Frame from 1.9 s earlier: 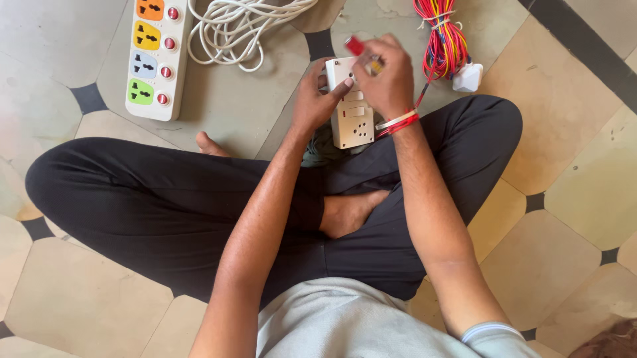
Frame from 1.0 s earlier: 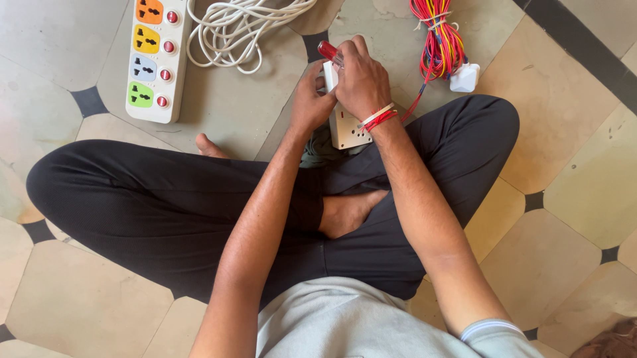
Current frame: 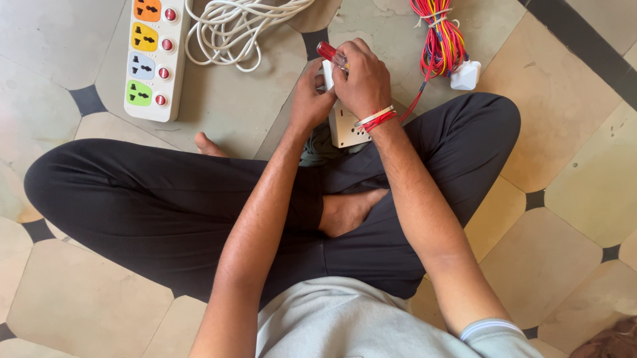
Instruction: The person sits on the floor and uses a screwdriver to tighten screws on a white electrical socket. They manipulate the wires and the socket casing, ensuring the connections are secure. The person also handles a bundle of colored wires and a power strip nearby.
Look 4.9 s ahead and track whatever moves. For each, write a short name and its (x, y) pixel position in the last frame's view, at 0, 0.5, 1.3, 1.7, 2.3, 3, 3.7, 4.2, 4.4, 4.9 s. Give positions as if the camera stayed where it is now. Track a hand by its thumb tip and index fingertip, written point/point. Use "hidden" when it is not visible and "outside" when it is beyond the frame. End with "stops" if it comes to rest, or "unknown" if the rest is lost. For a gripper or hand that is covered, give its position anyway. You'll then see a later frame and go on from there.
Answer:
white socket box with switches: (344, 105) (344, 106) (344, 105) (344, 106) (344, 106) (347, 102) (345, 103) (346, 103) (345, 100) (333, 74)
red and yellow tester screwdriver: (338, 59) (338, 63) (338, 63) (337, 61) (337, 56) (352, 15) (363, 10) outside (398, 26) (382, 61)
left hand: (340, 82)/(332, 58) (341, 85)/(333, 58) (341, 85)/(331, 61) (337, 86)/(327, 57) (340, 83)/(332, 57) (346, 81)/(330, 61) (345, 82)/(328, 64) (345, 85)/(326, 64) (340, 81)/(321, 63) (319, 60)/(322, 54)
right hand: (336, 62)/(341, 57) (343, 64)/(340, 60) (337, 63)/(340, 62) (335, 62)/(342, 59) (335, 60)/(342, 55) (345, 17)/(353, 16) (349, 12)/(360, 17) outside/(404, 5) (383, 31)/(385, 39) (355, 70)/(371, 70)

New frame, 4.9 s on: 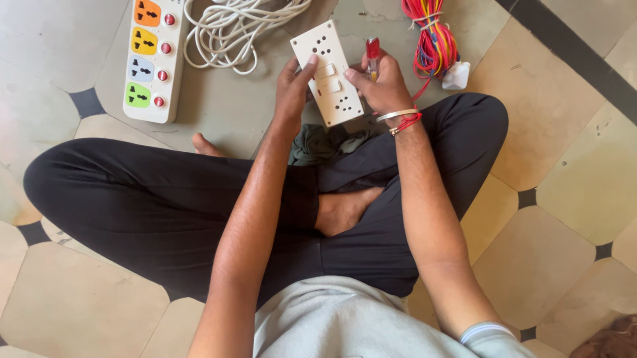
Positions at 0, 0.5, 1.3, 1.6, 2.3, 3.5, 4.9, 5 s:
white socket box with switches: (326, 75) (331, 62) (313, 55) (314, 55) (312, 57) (313, 61) (344, 71) (344, 73)
red and yellow tester screwdriver: (373, 63) (379, 59) (395, 77) (385, 77) (373, 67) (376, 71) (411, 99) (403, 101)
left hand: (313, 61)/(316, 56) (339, 80)/(333, 67) (329, 71)/(318, 60) (331, 72)/(318, 61) (329, 72)/(316, 62) (329, 75)/(316, 67) (349, 84)/(343, 71) (350, 85)/(343, 71)
right hand: (347, 71)/(363, 71) (356, 57)/(367, 66) (386, 68)/(387, 68) (369, 66)/(378, 60) (372, 66)/(391, 40) (376, 69)/(391, 62) (442, 109)/(402, 102) (432, 101)/(398, 107)

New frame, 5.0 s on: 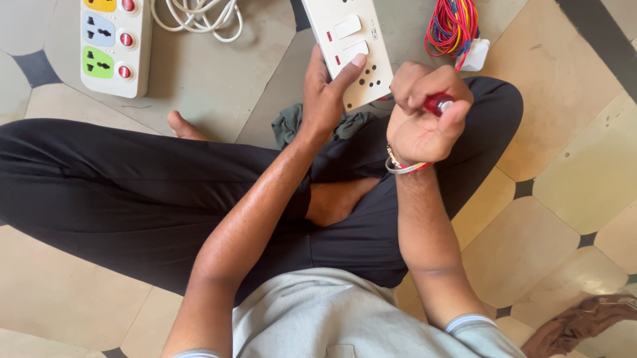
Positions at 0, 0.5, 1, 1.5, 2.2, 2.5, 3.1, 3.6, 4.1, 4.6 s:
white socket box with switches: (351, 42) (352, 45) (350, 46) (356, 52) (355, 58) (360, 65) (325, 55) (319, 74) (316, 64) (316, 63)
red and yellow tester screwdriver: (430, 101) (414, 99) (414, 94) (424, 99) (444, 113) (441, 119) (446, 102) (421, 125) (390, 123) (384, 127)
left hand: (359, 59)/(350, 37) (357, 63)/(348, 45) (356, 63)/(349, 42) (360, 70)/(354, 51) (358, 73)/(351, 55) (360, 81)/(354, 61) (352, 84)/(328, 63) (350, 94)/(335, 76) (342, 82)/(327, 62) (341, 82)/(327, 61)
right hand: (470, 110)/(421, 104) (457, 97)/(418, 89) (475, 93)/(410, 95) (478, 100)/(430, 88) (482, 97)/(443, 119) (463, 98)/(442, 133) (518, 109)/(439, 98) (420, 127)/(412, 108) (394, 121)/(385, 101) (391, 121)/(375, 108)

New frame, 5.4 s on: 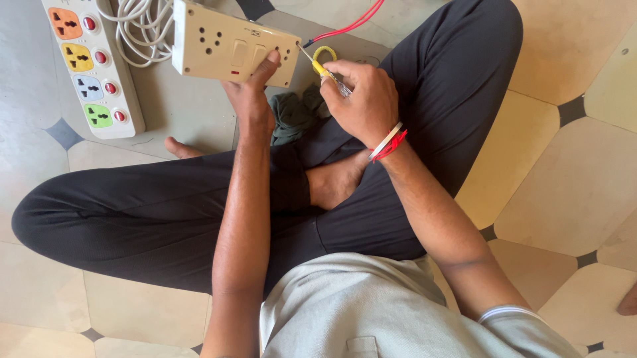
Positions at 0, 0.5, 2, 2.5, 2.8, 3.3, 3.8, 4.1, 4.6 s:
white socket box with switches: (239, 48) (241, 47) (231, 43) (238, 43) (242, 42) (257, 45) (254, 47) (251, 46) (261, 51)
red and yellow tester screwdriver: (335, 83) (339, 77) (340, 70) (319, 64) (319, 58) (318, 60) (308, 58) (300, 56) (313, 56)
left hand: (276, 56)/(259, 45) (283, 60)/(265, 50) (277, 55)/(256, 33) (281, 58)/(265, 42) (279, 52)/(268, 46) (278, 47)/(260, 35) (276, 47)/(259, 37) (270, 43)/(254, 36) (278, 40)/(254, 38)
right hand: (325, 76)/(325, 67) (325, 74)/(326, 61) (326, 55)/(321, 48) (318, 61)/(314, 54) (320, 59)/(305, 51) (314, 64)/(301, 53) (324, 75)/(307, 54) (312, 70)/(307, 52) (317, 64)/(323, 63)

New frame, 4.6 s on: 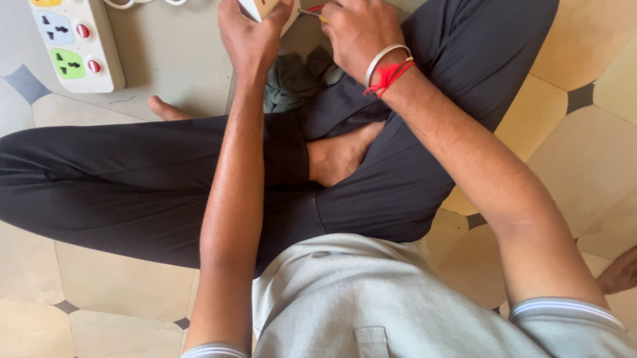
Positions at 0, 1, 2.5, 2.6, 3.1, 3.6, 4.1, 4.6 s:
white socket box with switches: (267, 8) (262, 7) (277, 12) (278, 13) (267, 14) (271, 13) (280, 13) (285, 16)
red and yellow tester screwdriver: (323, 18) (311, 6) (343, 90) (340, 103) (354, 71) outside (377, 22) (368, 18)
left hand: outside (275, 1)/outside (286, 5)/outside (288, 6)/outside (278, 5)/outside (281, 3)/outside (290, 6)/outside (295, 7)/outside
right hand: (328, 27)/(333, 26) (331, 15)/(323, 6) (328, 59)/(317, 44) (319, 80)/(314, 70) (348, 44)/(321, 35) (348, 24)/(335, 4) (331, 15)/(330, 16) (332, 10)/outside

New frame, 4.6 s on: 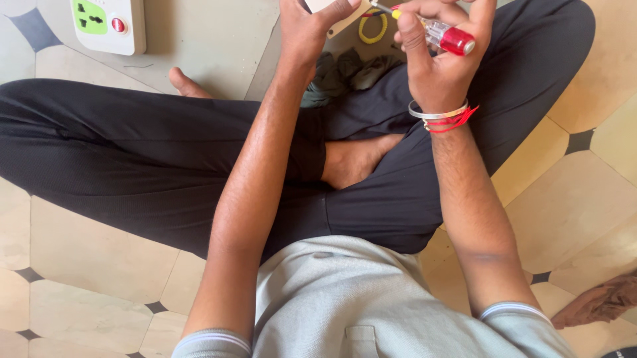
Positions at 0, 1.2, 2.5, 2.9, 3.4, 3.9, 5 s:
white socket box with switches: (336, 8) (337, 9) outside outside (343, 1) stops
red and yellow tester screwdriver: (432, 30) (414, 21) (428, 13) (422, 17) (417, 16) (423, 14) (426, 17)
left hand: (352, 1)/outside (352, 6)/outside (364, 17)/outside (363, 19)/outside (365, 27)/outside (361, 22)/outside (360, 24)/outside
right hand: (401, 15)/outside (393, 25)/(414, 3) (428, 17)/outside (411, 24)/(442, 10) (398, 29)/(432, 8) (424, 25)/(443, 5) (421, 22)/(455, 4)

